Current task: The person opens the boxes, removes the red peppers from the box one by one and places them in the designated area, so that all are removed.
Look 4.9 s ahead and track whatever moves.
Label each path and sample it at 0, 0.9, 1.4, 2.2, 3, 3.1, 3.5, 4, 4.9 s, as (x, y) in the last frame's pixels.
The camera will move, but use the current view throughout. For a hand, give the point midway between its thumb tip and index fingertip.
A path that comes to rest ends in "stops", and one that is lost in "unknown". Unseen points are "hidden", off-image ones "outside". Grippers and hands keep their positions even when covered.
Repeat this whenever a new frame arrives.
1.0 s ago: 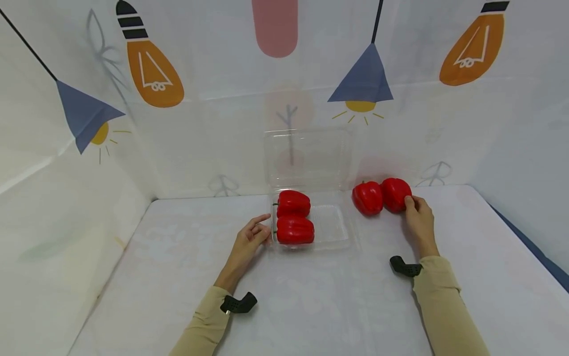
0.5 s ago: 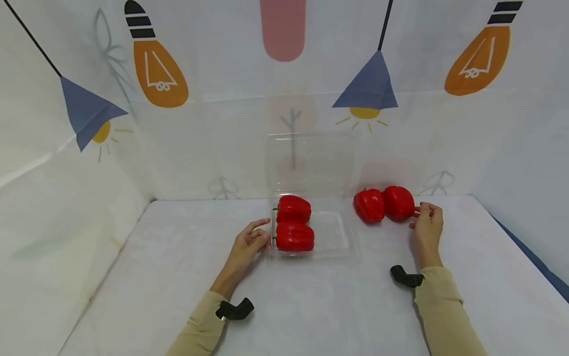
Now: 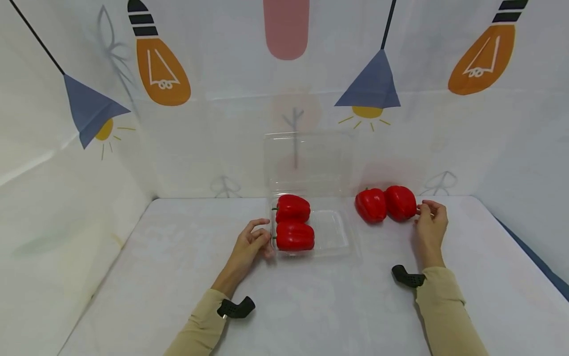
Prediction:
right hand: (431, 204) (424, 192) (401, 191) (367, 199) (338, 212) (335, 214) (323, 223) (305, 236) (301, 240)

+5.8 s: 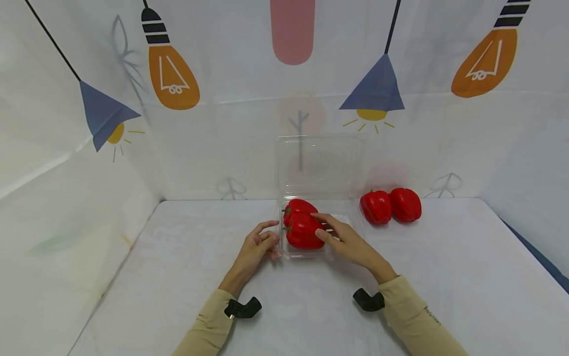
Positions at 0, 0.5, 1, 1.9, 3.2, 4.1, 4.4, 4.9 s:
red bell pepper: (306, 231) (309, 228) (320, 217) (342, 206) (360, 208) (370, 213) (373, 214) (380, 217)
right hand: (315, 227) (319, 223) (330, 215) (353, 204) (369, 203) (377, 209) (381, 211) (385, 212)

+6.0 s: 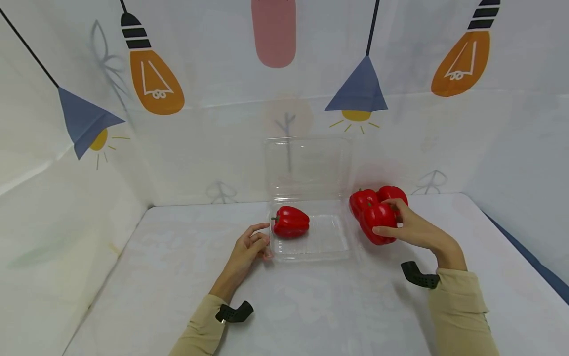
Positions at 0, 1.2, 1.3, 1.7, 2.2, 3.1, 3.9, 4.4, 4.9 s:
right hand: (384, 219) (387, 229) (387, 229) (384, 228) (380, 228) (378, 228) (379, 212) (371, 206) (357, 209)

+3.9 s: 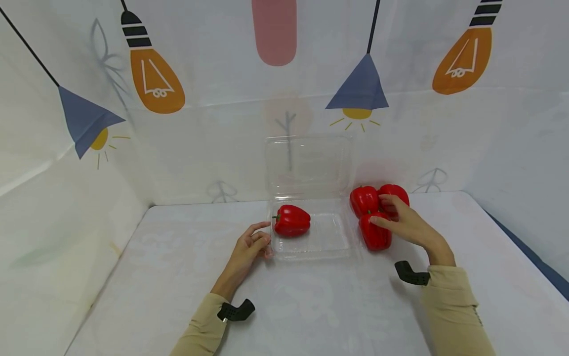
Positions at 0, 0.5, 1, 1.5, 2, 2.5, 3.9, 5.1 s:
right hand: (380, 210) (373, 204) (359, 208) (342, 215) (328, 223) (320, 225) (290, 219) (286, 218)

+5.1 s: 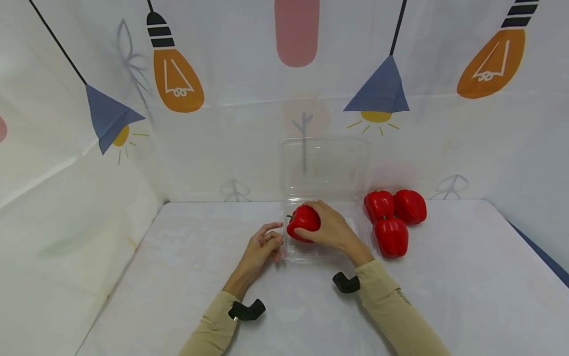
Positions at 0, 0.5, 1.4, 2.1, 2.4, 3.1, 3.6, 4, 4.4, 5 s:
red bell pepper: (304, 223) (309, 223) (321, 226) (335, 228) (340, 226) (357, 221) (371, 215) (381, 214) (394, 213) (406, 215)
right hand: (300, 220) (307, 220) (320, 225) (333, 227) (339, 224) (357, 217) (372, 208) (384, 207) (401, 205) (414, 204)

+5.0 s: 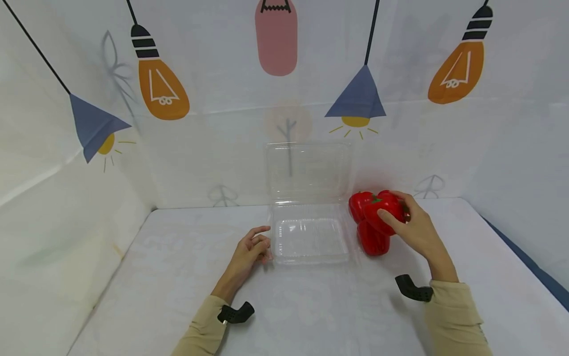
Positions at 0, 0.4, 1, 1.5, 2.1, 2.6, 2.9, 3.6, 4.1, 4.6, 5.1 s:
red bell pepper: (385, 214) (393, 215) (400, 217) (404, 222) (406, 226) (407, 229) (406, 231) (407, 235) stops
clear plastic clamshell box: (310, 212) (310, 212) (310, 212) (310, 212) (310, 212) (310, 212) (310, 212) (310, 212) (310, 212) (312, 224) (313, 245)
right hand: (392, 203) (400, 204) (408, 206) (412, 211) (414, 215) (416, 218) (416, 220) (418, 225) stops

